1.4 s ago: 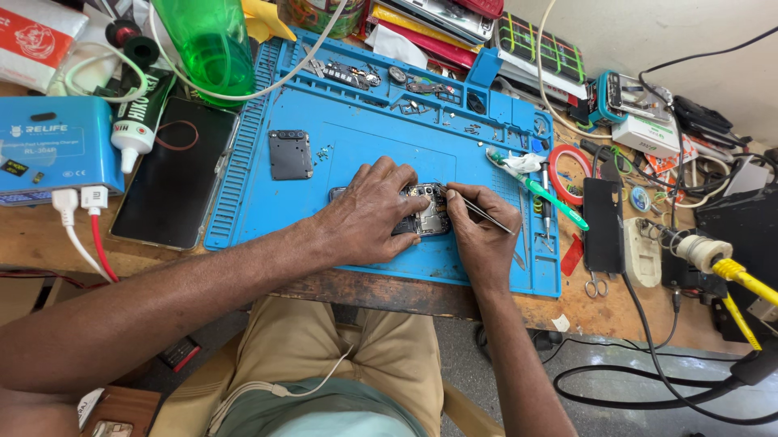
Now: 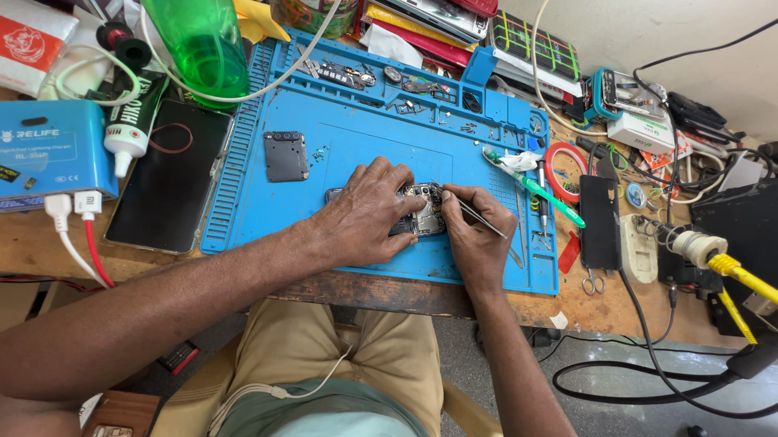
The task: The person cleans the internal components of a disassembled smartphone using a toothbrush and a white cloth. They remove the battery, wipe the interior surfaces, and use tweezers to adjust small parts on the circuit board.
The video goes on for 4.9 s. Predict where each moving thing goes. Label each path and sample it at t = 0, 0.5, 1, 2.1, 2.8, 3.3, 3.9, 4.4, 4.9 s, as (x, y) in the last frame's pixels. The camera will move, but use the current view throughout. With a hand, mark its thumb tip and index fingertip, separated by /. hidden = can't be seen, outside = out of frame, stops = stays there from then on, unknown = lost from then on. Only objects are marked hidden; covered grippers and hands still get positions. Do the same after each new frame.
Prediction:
metal tweezers: (478, 216) (479, 215) (477, 216) (522, 255) (514, 251) (511, 249) stops
left hand: (413, 243)/(421, 204) (413, 243)/(422, 203) (410, 241)/(416, 205) (435, 177)/(436, 174) (418, 170)/(430, 169) (418, 171)/(430, 169) (440, 182)/(435, 180) (421, 168)/(432, 167) (420, 165)/(426, 168)
right hand: (447, 194)/(446, 187) (448, 194)/(447, 187) (451, 193)/(449, 190) (510, 236)/(509, 228) (494, 233)/(493, 226) (492, 232)/(490, 223) stops

